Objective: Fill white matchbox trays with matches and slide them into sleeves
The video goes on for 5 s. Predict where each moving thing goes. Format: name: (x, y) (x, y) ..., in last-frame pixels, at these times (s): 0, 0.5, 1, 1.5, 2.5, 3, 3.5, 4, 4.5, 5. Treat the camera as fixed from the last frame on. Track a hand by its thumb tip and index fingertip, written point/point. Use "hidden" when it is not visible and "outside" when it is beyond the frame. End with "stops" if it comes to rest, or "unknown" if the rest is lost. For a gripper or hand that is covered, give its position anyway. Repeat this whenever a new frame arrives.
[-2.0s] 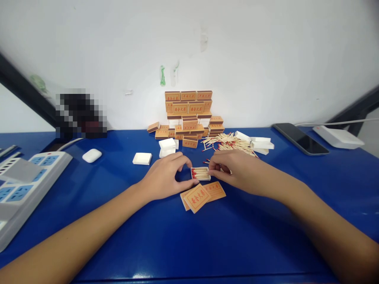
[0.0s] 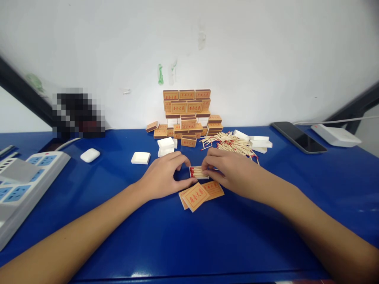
right hand: (206, 170)/(207, 174) (206, 170)/(206, 176) (208, 171)/(206, 177) (207, 168)/(207, 174) (224, 171)/(232, 169) (224, 169)/(228, 169) (222, 165)/(226, 166) (213, 161)/(218, 163) (217, 154)/(214, 154) (212, 161)/(211, 165)

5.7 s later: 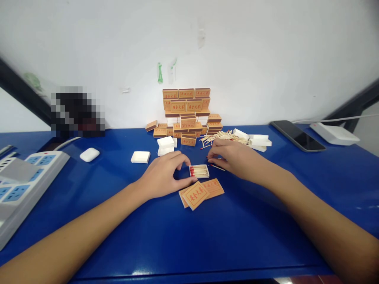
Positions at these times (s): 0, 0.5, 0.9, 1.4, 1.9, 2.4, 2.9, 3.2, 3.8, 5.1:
red-tipped match: (213, 160) (208, 156) (201, 164) (199, 168) (199, 168) (198, 167) hidden hidden hidden hidden
right hand: (211, 159)/(211, 162) (208, 152)/(211, 155) (199, 164)/(203, 166) (202, 165)/(205, 167) (206, 166)/(205, 170) (204, 163)/(201, 167) (217, 158)/(221, 162) (213, 161)/(214, 164) (218, 147)/(210, 149) (216, 158)/(219, 162)

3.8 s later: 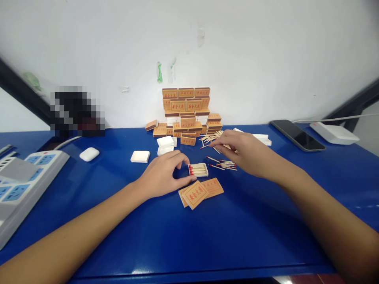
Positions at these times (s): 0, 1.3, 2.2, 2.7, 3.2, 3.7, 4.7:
red-tipped match: (213, 159) (213, 159) (207, 162) (199, 168) (198, 169) hidden hidden
red-tipped match: hidden hidden hidden hidden hidden (218, 167) (198, 169)
right hand: (218, 146)/(209, 149) (216, 157)/(219, 161) (211, 159)/(215, 166) (209, 168)/(208, 177) (202, 167)/(203, 174) (223, 154)/(227, 158) (197, 165)/(199, 167)

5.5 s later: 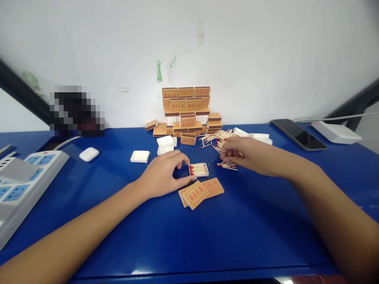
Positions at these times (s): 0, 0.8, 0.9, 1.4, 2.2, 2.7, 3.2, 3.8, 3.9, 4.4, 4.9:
white matchbox tray with matches: (199, 170) (199, 170) (199, 170) (199, 170) (198, 169) (199, 168) (198, 170) (198, 170) (197, 168) (200, 162) (204, 152)
red-tipped match: (225, 164) (219, 161) (218, 161) (199, 167) hidden hidden hidden hidden hidden hidden hidden
left hand: (194, 178)/(188, 167) (195, 177)/(189, 167) (195, 178)/(189, 167) (195, 178)/(189, 167) (195, 177)/(192, 162) (197, 177)/(193, 162) (163, 146)/(161, 136) (149, 132)/(145, 125) (151, 131)/(145, 126) (156, 128)/(147, 123) (152, 127)/(145, 119)
right hand: (227, 157)/(225, 161) (222, 159)/(226, 163) (219, 158)/(225, 162) (203, 165)/(204, 168) (201, 163)/(200, 166) (205, 166)/(197, 166) (205, 178)/(205, 167) (205, 175)/(199, 164) (206, 174)/(203, 165) (208, 170)/(209, 161) (210, 159)/(213, 152)

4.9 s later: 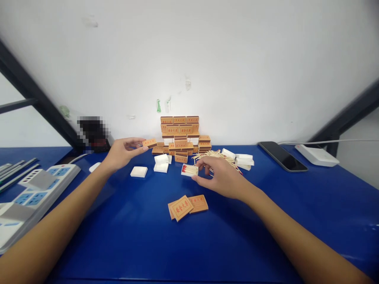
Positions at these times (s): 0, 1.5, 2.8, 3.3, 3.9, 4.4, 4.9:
white matchbox tray with matches: (190, 170) (185, 172) (181, 165) (186, 173) hidden hidden hidden
orange matchbox sleeve: (150, 143) (170, 171) (174, 168) (179, 176) (199, 199) (195, 202) (193, 194)
orange matchbox: (182, 207) (182, 207) (182, 207) (182, 207) (179, 202) (176, 205) (170, 193)
orange matchbox: (198, 204) (198, 204) (198, 204) (198, 204) (198, 204) (196, 208) (190, 199)
orange matchbox: (173, 209) (173, 209) (173, 209) (173, 209) (181, 211) (177, 212) (171, 199)
left hand: (150, 149)/(147, 141) (166, 179)/(167, 163) (172, 178)/(169, 161) (177, 187)/(178, 173) (181, 216)/(184, 197) (184, 215)/(183, 201) (178, 203)/(177, 185)
right hand: (195, 177)/(198, 171) (189, 181)/(191, 171) (179, 186)/(177, 156) (186, 185)/(180, 167) (207, 209)/(202, 195) (202, 213)/(199, 203) (196, 203)/(193, 193)

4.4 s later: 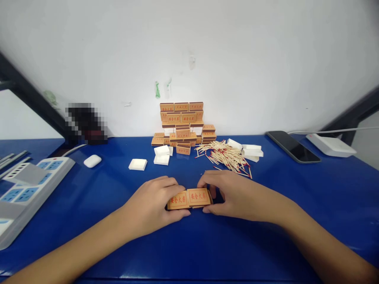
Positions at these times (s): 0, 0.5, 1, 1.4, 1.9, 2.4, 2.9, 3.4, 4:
orange matchbox sleeve: (199, 197) (196, 188) (192, 188) stops
orange matchbox: (178, 200) (171, 187) stops
orange matchbox: (201, 204) (194, 194) stops
orange matchbox: (179, 207) (172, 194) (173, 196) stops
white matchbox tray: (162, 150) (162, 150) (162, 150) (162, 150) (162, 150) (168, 148) (181, 167) stops
red-tipped match: hidden hidden hidden hidden hidden hidden hidden (209, 159) (181, 163)
left hand: (188, 211)/(186, 195) (180, 198)/(179, 179) (180, 203)/(180, 185) (182, 202)/(182, 178) (160, 158)/(158, 147) (167, 156)/(166, 147) (178, 174)/(178, 164) stops
right hand: (208, 209)/(204, 198) (201, 199)/(197, 187) (191, 201)/(191, 190) (192, 201)/(191, 188) (196, 176)/(193, 171) (210, 160)/(212, 168) (217, 176)/(222, 177) (215, 165)/(218, 168) (183, 164)/(175, 155)

